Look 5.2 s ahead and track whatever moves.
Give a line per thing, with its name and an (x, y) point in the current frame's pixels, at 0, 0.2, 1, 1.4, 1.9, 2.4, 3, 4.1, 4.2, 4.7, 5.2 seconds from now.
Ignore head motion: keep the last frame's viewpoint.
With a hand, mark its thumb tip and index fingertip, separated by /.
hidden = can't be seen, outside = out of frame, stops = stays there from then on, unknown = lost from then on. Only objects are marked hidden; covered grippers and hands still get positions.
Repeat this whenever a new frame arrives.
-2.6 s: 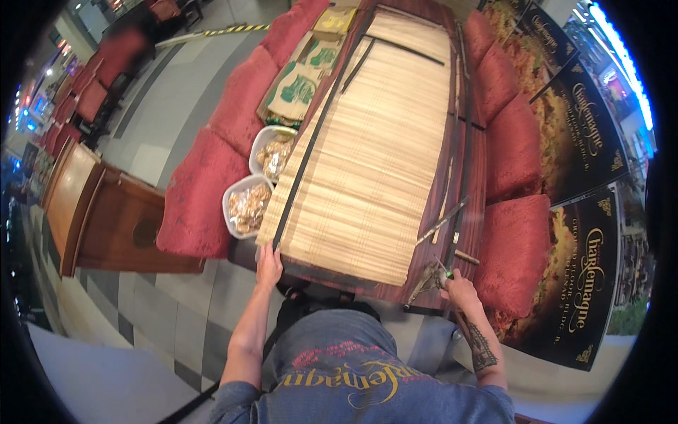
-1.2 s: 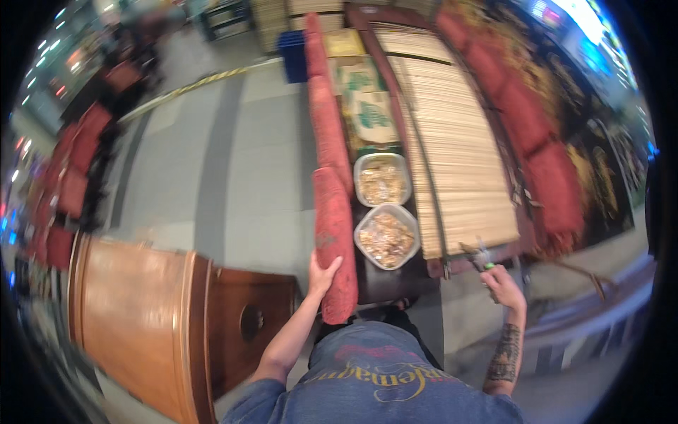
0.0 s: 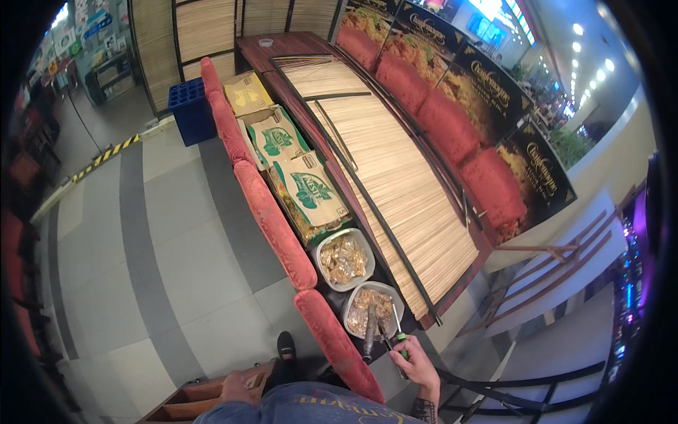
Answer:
metal hammer and pliers bunch: (377, 331) (343, 308) (197, 164) (200, 103) (239, 81) (287, 85) (322, 97) (316, 86) stops
green-handled screwdriver: (400, 333) (357, 298) (216, 147) (210, 88) (241, 71) (288, 77) (318, 89) (312, 92) stops
left hand: (244, 377)/(243, 379) (231, 364)/(233, 367) (166, 260)/(167, 266) (144, 256)/(146, 261) (173, 93)/(175, 95) (227, 56)/(230, 57) (281, 66)/(283, 64) (275, 54)/(276, 57) (275, 54)/(276, 57) (277, 55)/(277, 59) (277, 60)/(282, 69)
right hand: (389, 356)/(394, 351) (356, 327)/(361, 323) (212, 175)/(218, 176) (203, 108)/(209, 110) (233, 85)/(236, 88) (279, 86)/(282, 90) (313, 96)/(315, 101) (258, 47)/(272, 45) (260, 48)/(273, 47) (265, 50)/(275, 51) (262, 55)/(276, 55)

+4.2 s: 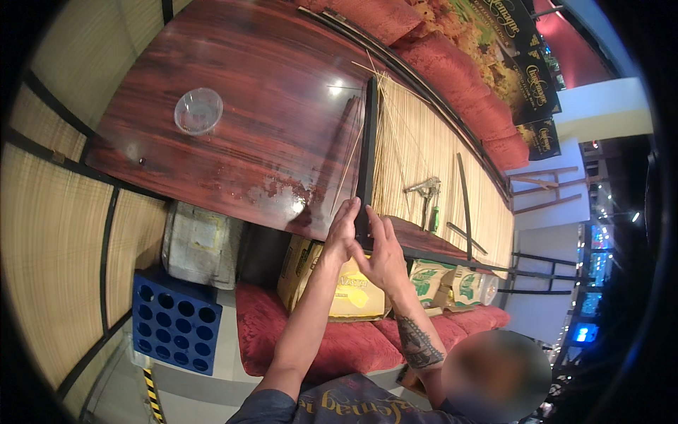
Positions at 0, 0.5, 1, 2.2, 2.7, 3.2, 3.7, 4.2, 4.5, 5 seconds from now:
blue plastic crate with round holes: (176, 324) (176, 324) (176, 324) (176, 324) (176, 324) (176, 324) (175, 327) (179, 366) (181, 367) (200, 375)
black wooden screen frame: (368, 154) (367, 161) (360, 155) (339, 145) stops
left hand: (354, 196)/(365, 204) (343, 186)/(365, 203) (341, 188)/(357, 196) (233, 330)/(232, 322) (241, 324)/(244, 317) (195, 324)/(191, 317) (178, 333)/(159, 319) (182, 375)/(169, 364) (177, 367)/(175, 368) (161, 252)/(164, 250)
right hand: (349, 242)/(371, 207) (360, 232)/(371, 206) (345, 235)/(362, 202) (354, 322)/(356, 306) (348, 360)/(358, 341) (355, 362)/(361, 344) (356, 363)/(363, 344) (355, 363)/(364, 344) (353, 367)/(359, 344) (370, 312)/(378, 296)

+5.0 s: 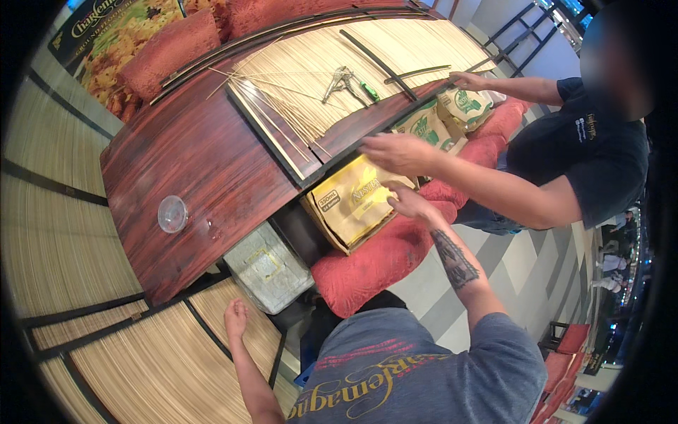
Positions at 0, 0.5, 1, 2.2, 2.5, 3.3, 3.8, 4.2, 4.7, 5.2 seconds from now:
green-handled screwdriver: (366, 88) (366, 88) (388, 78) (337, 258) (352, 265) (377, 234) (364, 215) (362, 171) (367, 147) (352, 156)
black wooden screen frame: (262, 131) (262, 131) (262, 131) (262, 131) (262, 131) (262, 131) (270, 141) (278, 140) (285, 137) (278, 142)
left hand: (241, 304)/(243, 301) (277, 335)/(276, 332) (275, 321)/(273, 318) (269, 330)/(272, 330) (272, 305)/(275, 301) (281, 187)/(283, 182) (285, 172)/(293, 168) (292, 174)/(298, 167) (294, 170)/(299, 161) (290, 168)/(283, 165)
right hand: (391, 199)/(386, 183) (289, 194)/(287, 193) (294, 177)/(287, 173) (344, 282)/(345, 269) (360, 284)/(355, 281) (373, 222)/(372, 229) (350, 192)/(346, 195) (326, 161)/(328, 159) (328, 149)/(329, 149) (321, 148)/(321, 149)

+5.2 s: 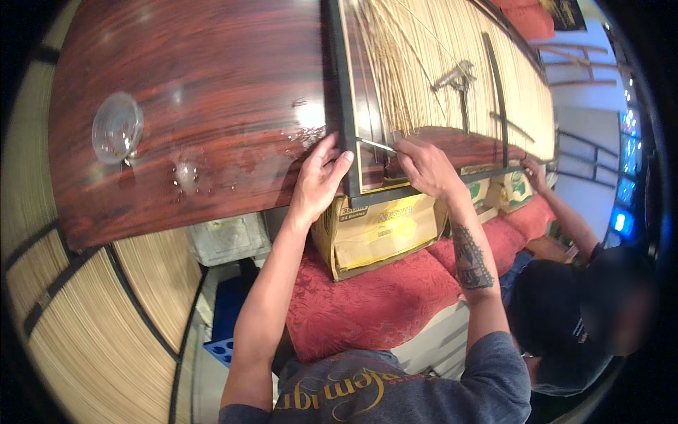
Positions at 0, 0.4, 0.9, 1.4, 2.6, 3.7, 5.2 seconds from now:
green-handled screwdriver: (394, 151) (369, 150) (370, 149) (392, 159) (347, 245) (319, 218) hidden
black wooden screen frame: (343, 90) (371, 76) (356, 78) (354, 94) (352, 91) (394, 61) (405, 120)
left hand: (348, 154)/(333, 132) (332, 158)/(315, 126) (323, 152)/(307, 124) (313, 164)/(304, 144) (360, 172)/(368, 161) (322, 144)/(351, 141) (264, 57)/(272, 59)
right hand: (405, 156)/(399, 152) (381, 159)/(375, 152) (385, 163)/(377, 155) (399, 173)/(401, 166) (347, 234)/(341, 244) (313, 218)/(309, 209) (376, 37)/(392, 38)

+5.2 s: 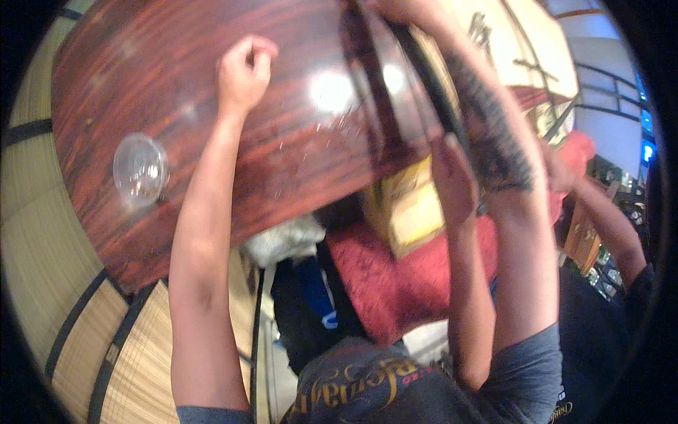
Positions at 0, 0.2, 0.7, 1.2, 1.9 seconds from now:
green-handled screwdriver: hidden hidden (416, 33) outside (334, 3)
black wooden screen frame: (426, 76) (415, 55) (437, 75) (427, 50) (433, 61)
left hand: (262, 51)/(271, 50) (261, 54)/(268, 54) (336, 36)/(346, 30) (388, 2)/outside (326, 9)/(321, 23)
right hand: outside (369, 9)/(390, 4) (405, 35)/(424, 29) outside/(410, 16) outside

